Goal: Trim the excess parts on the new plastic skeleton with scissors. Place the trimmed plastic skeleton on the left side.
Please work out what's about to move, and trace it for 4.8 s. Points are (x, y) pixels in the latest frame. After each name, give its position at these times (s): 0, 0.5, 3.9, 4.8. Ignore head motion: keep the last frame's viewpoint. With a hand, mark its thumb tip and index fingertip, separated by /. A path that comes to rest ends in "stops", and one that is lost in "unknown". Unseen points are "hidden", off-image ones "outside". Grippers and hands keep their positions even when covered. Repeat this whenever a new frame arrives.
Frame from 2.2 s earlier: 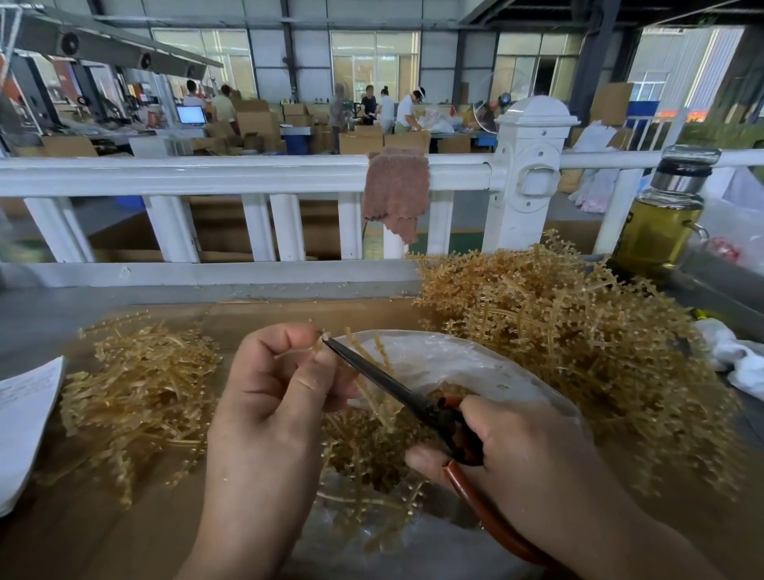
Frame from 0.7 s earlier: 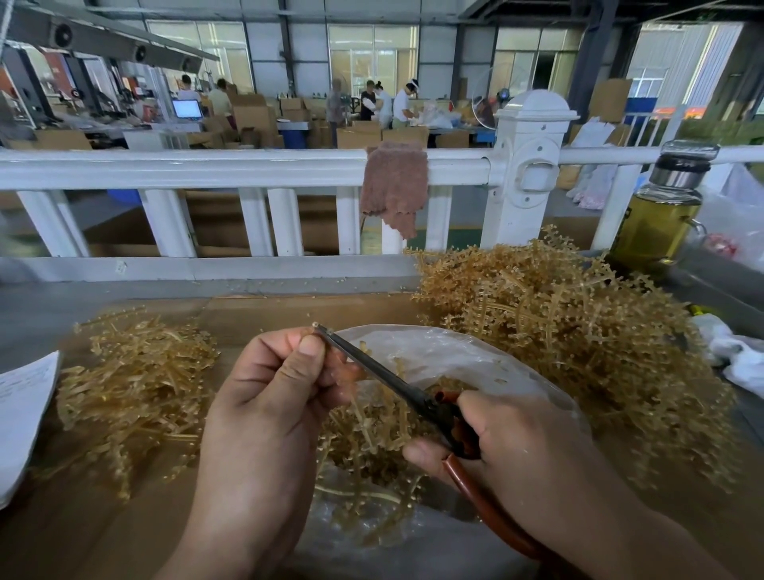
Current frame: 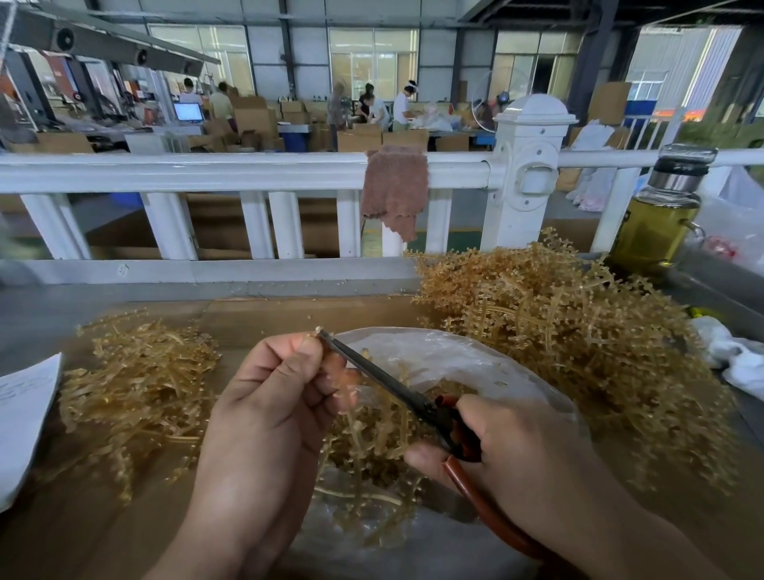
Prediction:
red-handled scissors: (441, 419) (444, 419) (470, 398) (471, 377)
amber plastic skeleton sprig: (364, 500) (364, 500) (364, 500) (356, 374)
left hand: (316, 350)/(326, 361) (321, 352)/(337, 365) (360, 483)/(342, 454) (326, 356)/(342, 352)
right hand: (410, 470)/(474, 455) (410, 464)/(471, 452) (434, 411)/(449, 460) (443, 391)/(448, 446)

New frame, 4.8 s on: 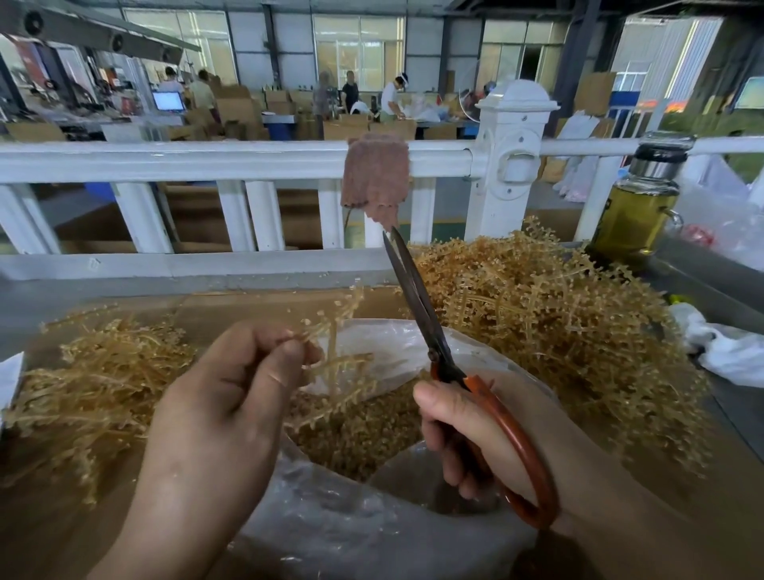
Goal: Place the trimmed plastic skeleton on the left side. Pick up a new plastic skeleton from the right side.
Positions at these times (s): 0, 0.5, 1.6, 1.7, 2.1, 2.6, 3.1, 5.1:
red-handled scissors: (444, 365) (486, 333) (486, 335) (484, 336) (482, 334) (493, 329) (481, 335) (437, 396)
amber plastic skeleton sprig: (327, 365) (421, 367) (379, 383) (380, 381) (383, 380) (400, 402) (400, 433) (365, 427)
left hand: (293, 347)/(311, 342) (417, 433)/(417, 389) (404, 403)/(412, 407) (387, 393)/(401, 404) (381, 384)/(402, 375) (350, 387)/(335, 329) (425, 434)/(416, 435) (408, 421)/(405, 367)
right hand: (413, 380)/(423, 436) (424, 398)/(421, 373) (417, 394)/(428, 370) (420, 396)/(427, 370) (421, 390)/(419, 367) (437, 401)/(444, 374) (423, 378)/(425, 383) (385, 395)/(378, 431)

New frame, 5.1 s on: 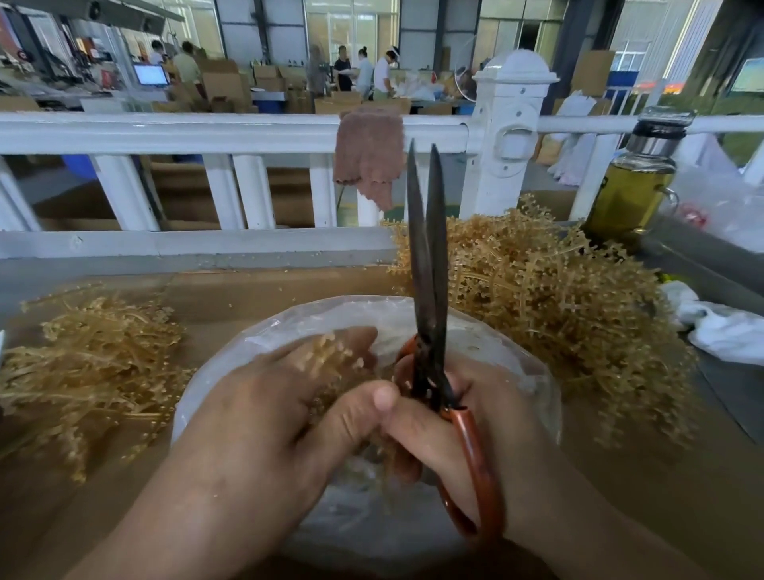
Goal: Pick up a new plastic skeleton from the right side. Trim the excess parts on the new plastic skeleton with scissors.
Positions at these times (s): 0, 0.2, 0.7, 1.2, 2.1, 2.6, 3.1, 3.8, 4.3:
red-handled scissors: (431, 371) (436, 354) (441, 350) (431, 380) stops
amber plastic skeleton sprig: (358, 401) (354, 407) (270, 352) (274, 355) (287, 364) stops
left hand: (402, 392)/(399, 340) (396, 379)/(406, 399) (320, 332)/(288, 373) (285, 320)/(302, 331) (296, 326)/(311, 328) (306, 324)/(315, 332) (303, 331)/(318, 335) (297, 325)/(314, 335) (313, 326)/(315, 335)
right hand: (379, 369)/(372, 405) (356, 387)/(376, 372) (400, 380)/(435, 385) (390, 422)/(447, 419) (389, 425)/(454, 414) (400, 430)/(460, 416) stops

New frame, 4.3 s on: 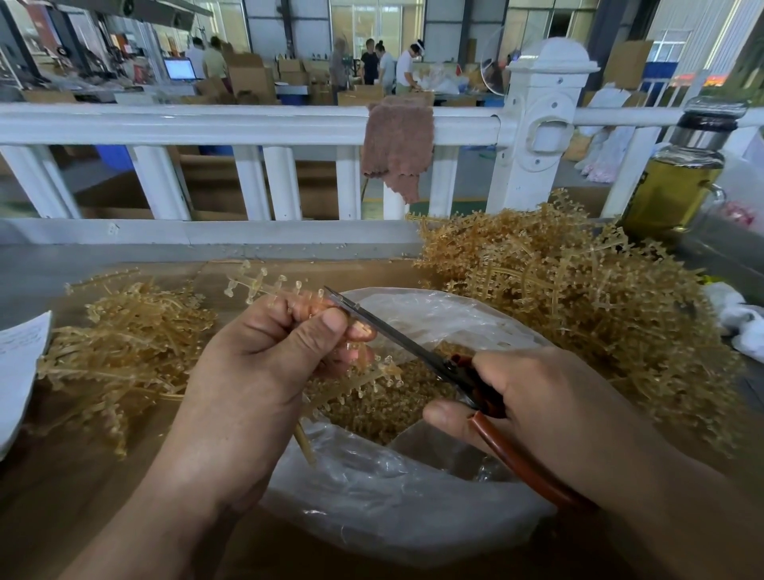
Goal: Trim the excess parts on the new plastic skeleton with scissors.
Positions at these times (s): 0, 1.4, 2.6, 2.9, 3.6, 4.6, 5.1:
amber plastic skeleton sprig: (325, 354) (323, 357) (332, 365) (330, 365) (330, 367) (353, 376) (357, 377)
left hand: (350, 317)/(350, 326) (335, 316)/(346, 325) (350, 331)/(360, 351) (346, 332)/(359, 350) (345, 331)/(356, 347) (340, 317)/(351, 325) (360, 319)/(358, 328)

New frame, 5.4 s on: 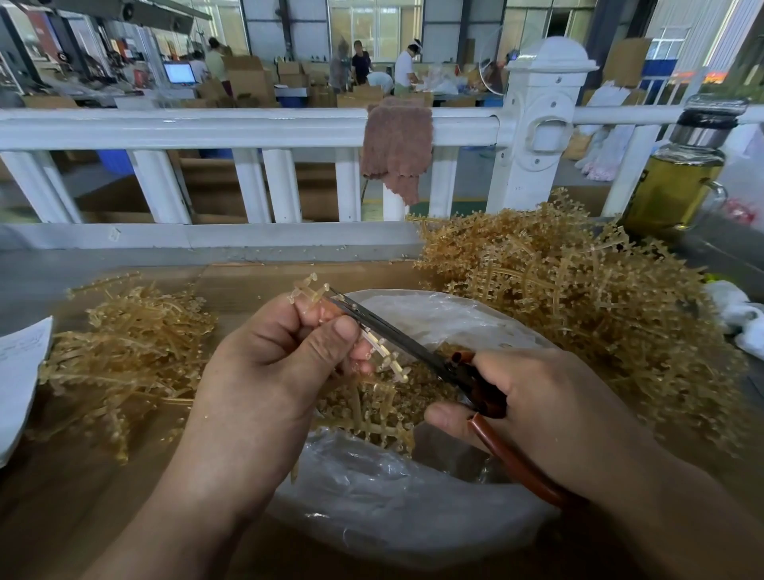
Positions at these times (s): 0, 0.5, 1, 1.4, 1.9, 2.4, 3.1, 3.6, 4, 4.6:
amber plastic skeleton sprig: (355, 380) (355, 380) (352, 380) (351, 379) (350, 379) (347, 380) (348, 389) (352, 393) (357, 402) (359, 404)
left hand: (347, 327)/(357, 336) (353, 324)/(352, 331) (343, 321)/(346, 332) (343, 324)/(349, 328) (338, 323)/(345, 333) (317, 299)/(333, 321) (318, 309)/(338, 336) (322, 306)/(341, 326) (341, 318)/(344, 339) (346, 313)/(342, 333)
right hand: (431, 420)/(502, 416) (431, 416)/(503, 415) (427, 416)/(476, 417) (441, 420)/(501, 416) (435, 420)/(499, 415) (438, 423)/(498, 417) (441, 420)/(498, 419) (437, 427)/(487, 415) (432, 415)/(492, 415) (427, 415)/(498, 414)

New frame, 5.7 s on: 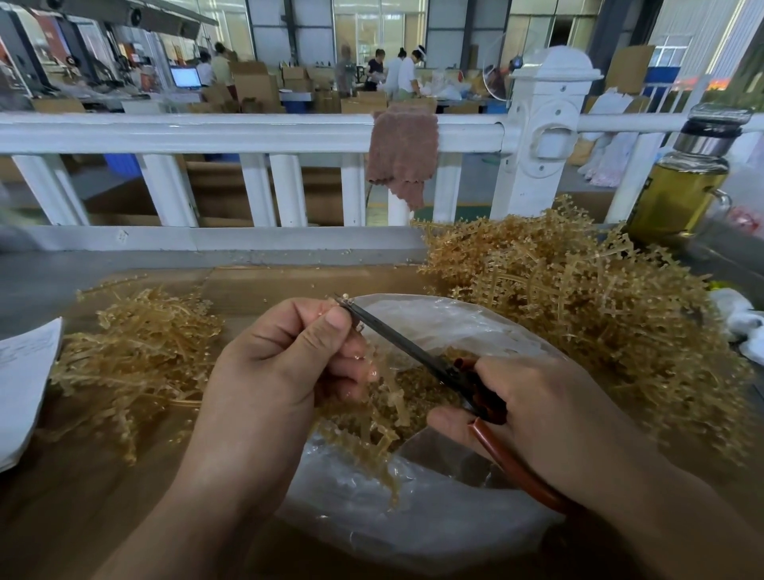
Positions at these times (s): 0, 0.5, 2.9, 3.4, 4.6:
red-handled scissors: (467, 385) (467, 389) (538, 305) (551, 309) (475, 367)
amber plastic skeleton sprig: (368, 410) (370, 413) (433, 367) (442, 359) (295, 291)
left hand: (339, 313)/(348, 347) (345, 317)/(358, 351) (444, 382)/(431, 372) (441, 353)/(475, 354) (330, 311)/(324, 312)
right hand: (431, 423)/(498, 421) (429, 420)/(493, 422) (467, 337)/(476, 335) (470, 343)/(473, 353) (454, 398)/(454, 388)

